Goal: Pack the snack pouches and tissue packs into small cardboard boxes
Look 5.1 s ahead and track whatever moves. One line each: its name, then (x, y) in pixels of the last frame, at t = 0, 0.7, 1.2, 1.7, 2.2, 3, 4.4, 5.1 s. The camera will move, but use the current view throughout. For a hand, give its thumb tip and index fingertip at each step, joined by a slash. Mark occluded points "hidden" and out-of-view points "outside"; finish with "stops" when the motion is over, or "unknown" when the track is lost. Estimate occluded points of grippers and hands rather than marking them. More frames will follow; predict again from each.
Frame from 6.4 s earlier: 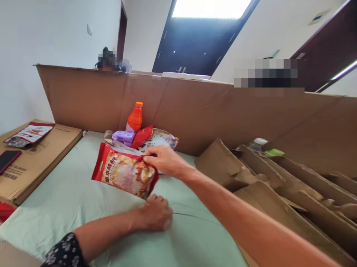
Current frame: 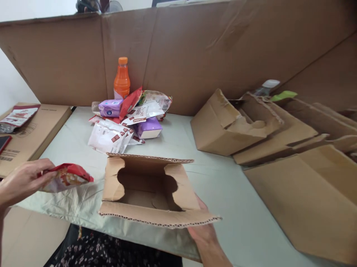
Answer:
red snack pouch: (64, 178) (95, 221) (97, 202) (89, 221) (133, 226) (148, 218) (149, 218) (154, 221)
small open cardboard box: (151, 190) (147, 178) (139, 163) (132, 161) stops
left hand: (56, 172)/(54, 177) (91, 200)/(89, 205) (97, 185)/(94, 191) (79, 204)/(77, 213) (123, 212)/(115, 222) (133, 213)/(130, 201) (127, 192)/(126, 195) (131, 193)/(131, 198)
right hand: (180, 194)/(170, 183) (161, 204)/(162, 196) (153, 186)/(158, 187) (159, 188)/(159, 182) (137, 241)/(133, 202) (179, 214)/(160, 211) (180, 216)/(172, 201) (192, 210)/(186, 207)

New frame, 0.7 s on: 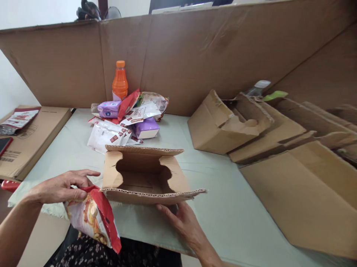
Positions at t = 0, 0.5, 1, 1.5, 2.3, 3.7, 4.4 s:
red snack pouch: (94, 217) (96, 199) (88, 218) (131, 221) (145, 214) (147, 214) (152, 216)
small open cardboard box: (145, 177) (138, 162) (130, 160) stops
left hand: (90, 196)/(89, 202) (96, 182)/(93, 188) (79, 200)/(77, 210) (120, 207)/(113, 217) (130, 208)/(129, 198) (125, 188)/(124, 192) (129, 189)/(129, 195)
right hand: (158, 201)/(160, 194) (151, 184)/(156, 186) (157, 185)/(157, 180) (135, 235)/(131, 199) (175, 209)/(157, 208) (176, 211)/(169, 198) (188, 206)/(182, 204)

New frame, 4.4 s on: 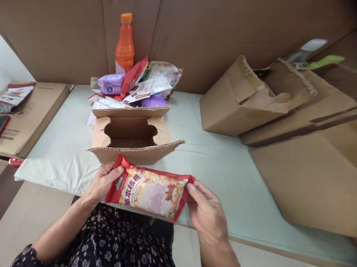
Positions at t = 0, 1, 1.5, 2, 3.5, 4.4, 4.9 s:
red snack pouch: (150, 192) (152, 211) (164, 162) (189, 65) (129, 140) (108, 177) (125, 183)
small open cardboard box: (133, 136) (133, 136) (133, 136) (133, 142) (131, 151) (135, 177) (131, 176)
left hand: (127, 167)/(128, 173) (142, 197)/(146, 193) (91, 156)/(94, 149) (121, 171)/(117, 158) (104, 160)/(103, 166) (92, 182)/(94, 186) (91, 186)/(97, 185)
right hand: (187, 183)/(182, 181) (153, 218)/(147, 208) unknown

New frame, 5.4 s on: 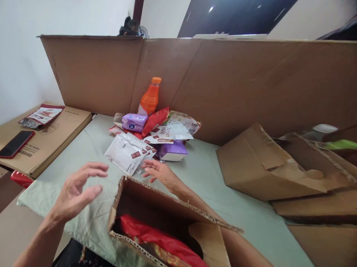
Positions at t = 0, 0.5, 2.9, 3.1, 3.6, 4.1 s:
small open cardboard box: (167, 228) (167, 228) (164, 253) (163, 252) (162, 255) (159, 247)
white snack pouch: (126, 153) (126, 152) outside outside (152, 240) (147, 233)
left hand: (99, 186)/(106, 180) (114, 160)/(114, 155) (123, 197)/(128, 179) (122, 194)/(127, 179) (121, 195)/(127, 182) (119, 194)/(125, 185)
right hand: (143, 169)/(142, 163) (137, 171)/(135, 168) outside outside/(199, 262) (175, 255)/(154, 237) (281, 218)/(263, 208)

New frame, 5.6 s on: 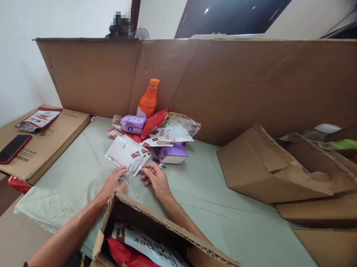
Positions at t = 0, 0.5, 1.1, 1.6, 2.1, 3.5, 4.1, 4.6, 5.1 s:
white snack pouch: (127, 154) (127, 154) (127, 152) (129, 156) (128, 156) (128, 156) (130, 158) (131, 160) (133, 161)
left hand: (127, 184)/(130, 172) (126, 183)/(129, 171) (126, 184)/(129, 173) (125, 185)/(131, 175) (126, 185)/(131, 177) (127, 184)/(129, 176) (127, 181)/(126, 171) (123, 181)/(123, 167) (123, 181)/(125, 171)
right hand: (142, 168)/(144, 166) (139, 168)/(139, 164) (131, 172)/(133, 171) (137, 168)/(140, 173) (140, 166)/(142, 164) (136, 168)/(139, 173) (139, 172)/(140, 175) (140, 176)/(139, 179) (141, 179)/(143, 184)

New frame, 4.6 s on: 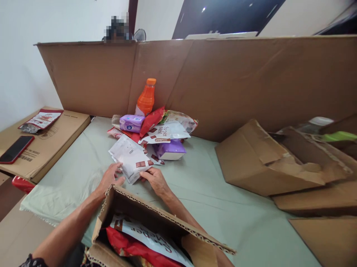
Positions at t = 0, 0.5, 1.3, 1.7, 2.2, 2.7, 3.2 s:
white snack pouch: (131, 157) (133, 158) (135, 159) (136, 170) (135, 164) (134, 169) (141, 175)
left hand: (124, 178)/(123, 165) (123, 178)/(125, 169) (128, 181)/(129, 175) (128, 182)/(129, 176) (127, 176)/(124, 179) (125, 174)/(123, 174) (128, 179)/(131, 175)
right hand: (139, 173)/(139, 175) (140, 175)/(142, 180) (145, 167)/(147, 171) (143, 167)/(148, 171) (146, 167)/(146, 169) (147, 172)/(143, 173) (147, 174)/(145, 175)

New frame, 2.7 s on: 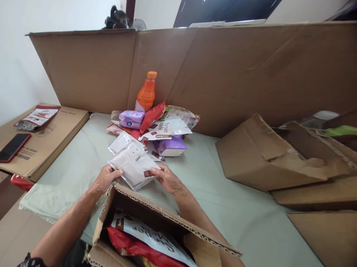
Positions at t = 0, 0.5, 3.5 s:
white snack pouch: (134, 166) (141, 172) (165, 234)
left hand: (125, 172)/(123, 171) (129, 177)/(131, 173) (131, 184)/(132, 184)
right hand: (148, 169)/(143, 170) (148, 171)/(146, 172) (191, 167)/(181, 163)

